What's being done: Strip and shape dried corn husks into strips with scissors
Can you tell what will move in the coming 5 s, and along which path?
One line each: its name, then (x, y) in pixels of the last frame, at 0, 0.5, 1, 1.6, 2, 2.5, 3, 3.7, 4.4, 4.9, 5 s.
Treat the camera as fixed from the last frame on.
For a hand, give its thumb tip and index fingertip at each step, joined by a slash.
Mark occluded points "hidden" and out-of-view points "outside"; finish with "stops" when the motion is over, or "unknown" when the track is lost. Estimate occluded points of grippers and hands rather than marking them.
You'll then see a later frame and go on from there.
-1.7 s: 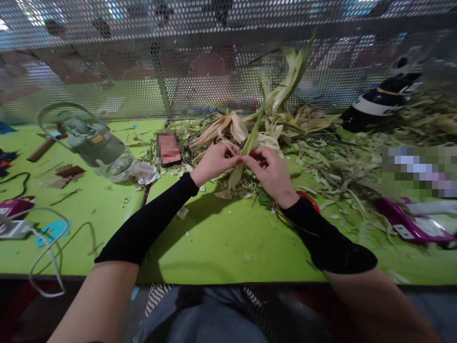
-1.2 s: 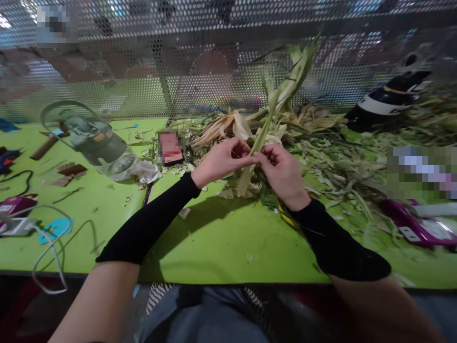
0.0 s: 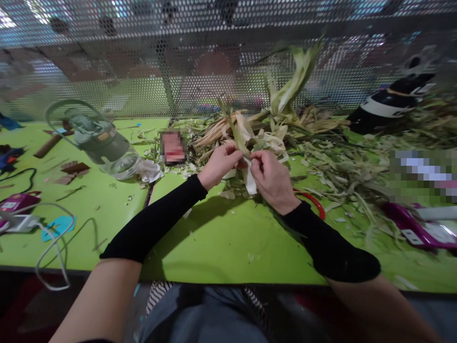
pale green corn husk: (243, 149) (252, 146) (262, 156) (273, 147) (271, 143) (263, 160) (253, 151) (249, 150) (249, 148) (245, 158) (235, 145)
left hand: (244, 155)/(245, 154) (256, 153)/(256, 154) (260, 161)/(256, 161) (277, 167)/(266, 172) (276, 168)/(263, 177) (262, 157)/(262, 165) (258, 159)/(253, 161) (252, 162)/(252, 163) (251, 159)/(246, 163) (236, 154)/(233, 155) (232, 151)/(229, 151)
right hand: (251, 160)/(248, 159) (258, 151)/(257, 159) (263, 148)/(266, 159) (271, 141)/(275, 154) (272, 139)/(274, 156) (264, 142)/(267, 156) (253, 153)/(258, 159) (248, 156)/(254, 162) (247, 157)/(253, 160) (254, 153)/(260, 162) (311, 137)/(286, 153)

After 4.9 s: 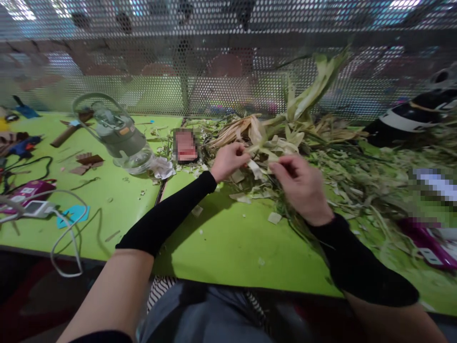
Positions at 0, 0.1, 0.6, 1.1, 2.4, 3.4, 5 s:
pale green corn husk: (260, 162) (252, 149) (263, 156) (272, 157) (269, 157) (275, 153) (270, 158)
left hand: (250, 157)/(247, 158) (246, 154)/(243, 155) (266, 164)/(258, 164) (270, 160)/(272, 169) (267, 158)/(262, 160) (268, 168)/(266, 168) (263, 174)/(259, 173)
right hand: (273, 159)/(276, 168) (340, 147)/(307, 161) (286, 156)/(287, 171) (264, 163)/(277, 168) (258, 166)/(272, 167) (263, 163)/(273, 167) (264, 174)/(273, 176)

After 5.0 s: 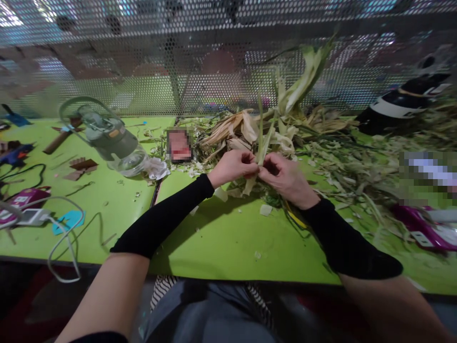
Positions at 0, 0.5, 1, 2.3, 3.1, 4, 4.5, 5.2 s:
left hand: (256, 168)/(252, 168) (243, 160)/(242, 159) (257, 158)/(251, 162) (262, 162)/(258, 163) (259, 156)/(258, 161) (260, 159)/(258, 162) (261, 162)/(258, 165) (262, 166)/(262, 167)

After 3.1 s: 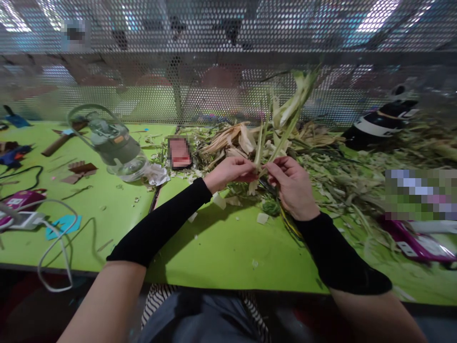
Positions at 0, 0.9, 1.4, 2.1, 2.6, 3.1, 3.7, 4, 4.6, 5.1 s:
pale green corn husk: (260, 159) (259, 159) (258, 158) (257, 159) (244, 148) (244, 144) (247, 144) (244, 143) (250, 145) (255, 149)
left hand: (256, 165)/(255, 170) (257, 169)/(255, 171) (258, 171)/(255, 174) (258, 175)/(258, 177) (248, 163)/(251, 162) (248, 151)/(258, 155) (246, 145)/(258, 148) (244, 144)/(258, 147) (250, 146)/(260, 148) (254, 150)/(265, 155)
right hand: (261, 161)/(272, 165) (252, 170)/(262, 172) (250, 167)/(260, 172) (250, 167)/(262, 171) (249, 167)/(248, 183) (241, 172)/(247, 187) (236, 177)/(242, 191) (236, 177)/(242, 192) (234, 181)/(240, 194) (232, 181)/(240, 193)

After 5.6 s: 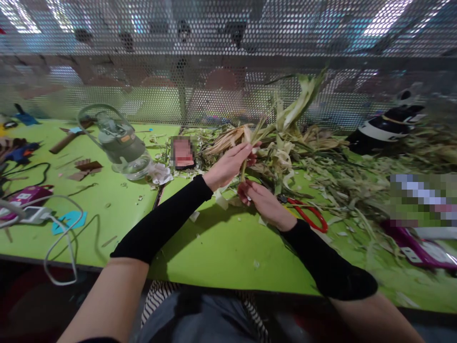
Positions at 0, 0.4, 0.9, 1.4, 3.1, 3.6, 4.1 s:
pale green corn husk: (250, 150) (243, 146) (238, 153) (239, 153) (236, 153) (232, 145) (237, 147)
left hand: (252, 146)/(265, 142) (246, 144)/(249, 150) (240, 143)/(241, 149) (236, 139)/(243, 139) (235, 133)/(238, 140) (231, 121)/(234, 129) (239, 129)/(244, 136)
right hand: (235, 181)/(241, 193) (238, 181)/(242, 193) (235, 184)/(238, 196) (239, 177)/(241, 192) (266, 164)/(262, 171) (258, 184)/(266, 189) (267, 174)/(271, 181)

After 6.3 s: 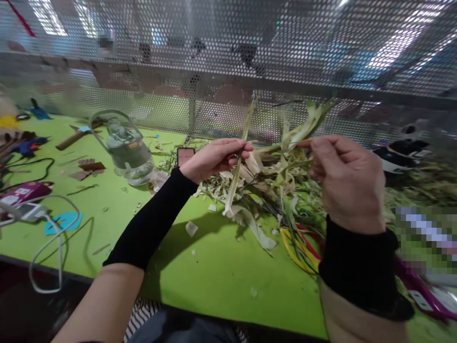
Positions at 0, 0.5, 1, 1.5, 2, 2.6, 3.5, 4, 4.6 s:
pale green corn husk: (240, 157) (238, 161) (259, 189) (249, 184) (243, 211) (247, 157) (251, 156) (256, 155) (229, 147)
thin green strand: (294, 145) (284, 150) (278, 151) (286, 148) (286, 150) (287, 152) hidden hidden (288, 154)
left hand: (246, 141)/(251, 150) (244, 143)/(250, 151) (267, 170)/(271, 179) (256, 164)/(262, 168) (268, 199)/(265, 208) (249, 141)/(256, 147) (252, 170)/(252, 180) (259, 150)/(259, 156) (227, 132)/(228, 135)
right hand: (306, 139)/(296, 147) (293, 144)/(290, 154) (280, 141)/(283, 153) (291, 139)/(292, 149) (278, 156)/(275, 163) (296, 145)/(298, 152) (256, 159)/(260, 178) unknown

